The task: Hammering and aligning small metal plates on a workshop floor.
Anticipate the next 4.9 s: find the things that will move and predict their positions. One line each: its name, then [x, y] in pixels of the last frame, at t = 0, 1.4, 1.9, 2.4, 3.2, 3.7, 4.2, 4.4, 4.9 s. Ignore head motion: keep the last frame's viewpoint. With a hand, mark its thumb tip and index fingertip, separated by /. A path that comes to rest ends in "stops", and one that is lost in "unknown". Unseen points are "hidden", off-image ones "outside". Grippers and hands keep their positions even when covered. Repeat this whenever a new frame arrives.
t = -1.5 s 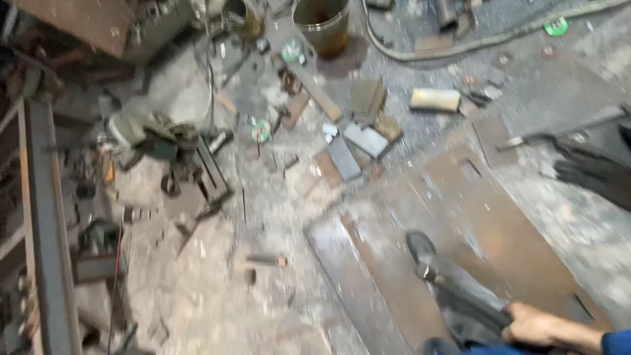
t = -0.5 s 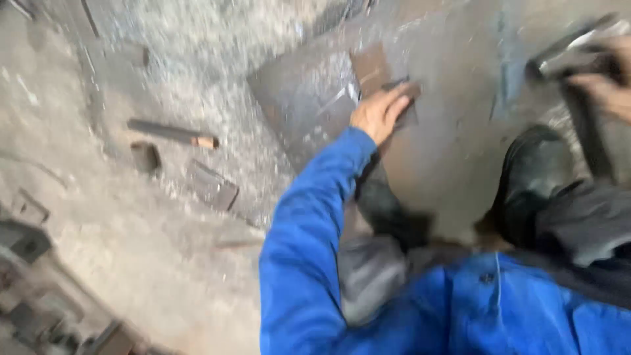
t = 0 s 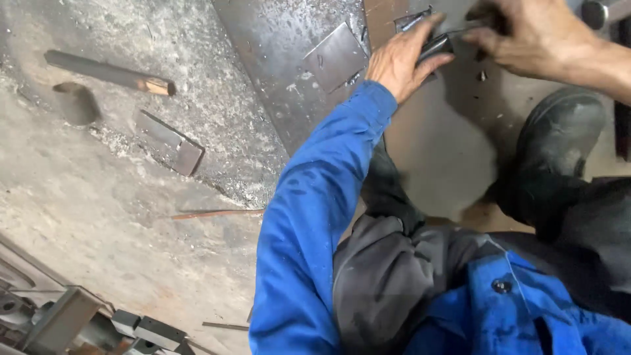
heavy hammer with dark handle: [611, 14] [611, 14] hidden hidden [474, 83] [552, 60] outside stops
long rusty metal bar: [434, 45] [425, 58] [427, 44] [422, 45] [417, 49] [414, 51] [455, 67] [471, 71] [489, 62]
small metal punch: hidden hidden [438, 48] [429, 56] [419, 43] [412, 34] [451, 26] [461, 19] [429, 41]
left hand: [447, 62]/[438, 22] [432, 72]/[427, 40] [432, 60]/[433, 39] [427, 66]/[422, 47] [426, 73]/[426, 50] [427, 59]/[418, 40] [460, 57]/[463, 48] [469, 44]/[472, 28] [438, 60]/[421, 55]
right hand: [472, 42]/[481, 21] [444, 64]/[441, 40] unknown

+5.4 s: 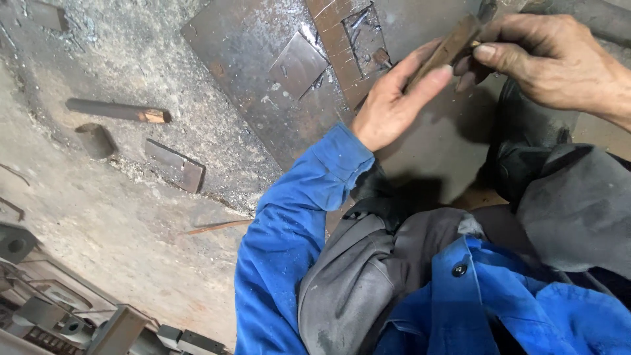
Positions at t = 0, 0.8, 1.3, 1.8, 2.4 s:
long rusty metal bar: [446, 53] [441, 53] [446, 55] [447, 61] [467, 34]
left hand: [443, 79]/[440, 41] [439, 80]/[434, 35] [442, 87]/[434, 41] [438, 88]/[441, 62] [420, 81]/[423, 37]
right hand: [482, 55]/[473, 51] [483, 50]/[475, 42] [486, 47]/[476, 35] [485, 46]/[475, 33] [493, 23]/[481, 27]

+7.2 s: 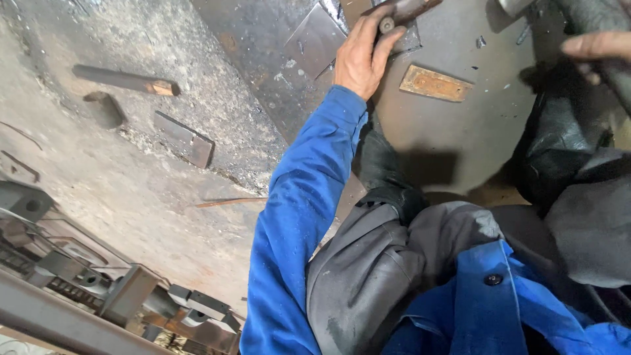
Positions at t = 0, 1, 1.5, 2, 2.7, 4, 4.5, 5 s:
heavy hammer with dark handle: [577, 18] [485, 42] hidden hidden [581, 2] outside outside [577, 5]
long rusty metal bar: [412, 8] [417, 15] [419, 19] [410, 15] [419, 19] [407, 14] [386, 12] [388, 18]
small metal punch: [386, 25] [403, 43] [397, 36] [366, 32] [352, 16] [368, 32] [355, 34] [363, 41]
left hand: [396, 34]/[387, 8] [398, 49]/[395, 12] [399, 49]/[390, 18] [380, 38]/[370, 11] [372, 15]/[358, 5] [392, 42]/[368, 14] [386, 34]/[379, 18] [386, 42]/[371, 12]
right hand: [577, 55]/[569, 57] [499, 72]/[498, 22] unknown

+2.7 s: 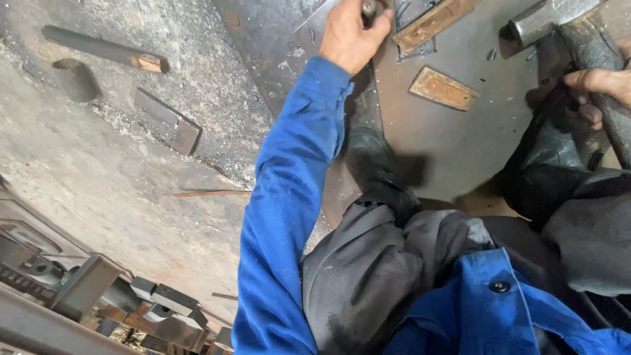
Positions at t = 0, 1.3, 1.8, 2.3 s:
long rusty metal bar: [434, 22] [422, 15] [403, 11] [404, 17]
small metal punch: [369, 10] [382, 29] [370, 28] [376, 37]
left hand: [388, 12]/[376, 0] [404, 42]/[385, 10] [401, 32]/[395, 15] [399, 41]/[388, 9]
right hand: [573, 82]/[569, 87] [575, 67]/[565, 67] [577, 69]/[559, 66] [567, 71]/[557, 75]

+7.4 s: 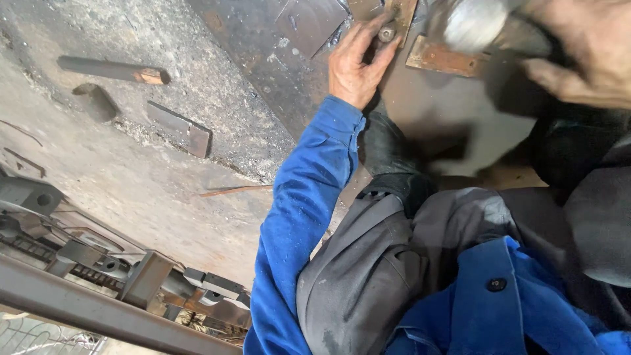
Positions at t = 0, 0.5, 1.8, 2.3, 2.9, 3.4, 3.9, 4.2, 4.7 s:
heavy hammer with dark handle: [488, 27] [411, 70] hidden hidden outside outside [448, 26] [434, 47] outside
long rusty metal bar: [399, 15] hidden [384, 34] outside outside outside outside outside outside
small metal punch: [386, 35] hidden [395, 54] [349, 26] [374, 17] [374, 22] hidden hidden hidden
left hand: [398, 42]/[386, 13] [384, 59]/[387, 21] [401, 57]/[395, 24] [364, 31]/[357, 16] [391, 21]/outside [390, 26]/[380, 2] [362, 45]/[355, 14] [368, 48]/[363, 22] [362, 4]/outside
right hand: [523, 68]/[502, 16] [498, 81]/[474, 29] unknown

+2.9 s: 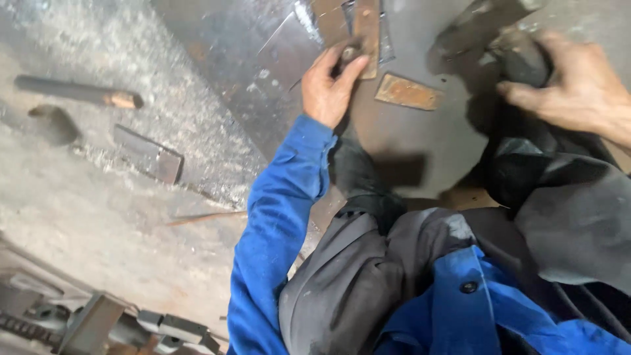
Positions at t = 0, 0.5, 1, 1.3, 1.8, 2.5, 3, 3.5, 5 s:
heavy hammer with dark handle: [508, 41] [470, 39] [416, 60] [406, 76] [515, 10] outside stops
long rusty metal bar: [367, 35] [367, 35] [367, 35] [367, 35] [345, 21] [365, 22] [407, 35] [434, 41] [425, 88]
small metal punch: [350, 53] [350, 57] hidden hidden hidden hidden [322, 76] stops
left hand: [364, 57]/[352, 38] [363, 61]/[353, 41] [339, 77]/[332, 50] [344, 79]/[340, 57] [339, 42]/[332, 30] [393, 33]/[345, 31] [403, 57]/[379, 57] [415, 76]/[402, 64] [406, 52]/[440, 71]
right hand: [506, 90]/[526, 46] [479, 93]/[498, 44] [417, 89]/[414, 49] [413, 99]/[415, 62] [491, 69]/[504, 35] [512, 42]/[518, 15] [475, 22]/[476, 6] [462, 42]/[459, 34] [458, 70]/[455, 58]

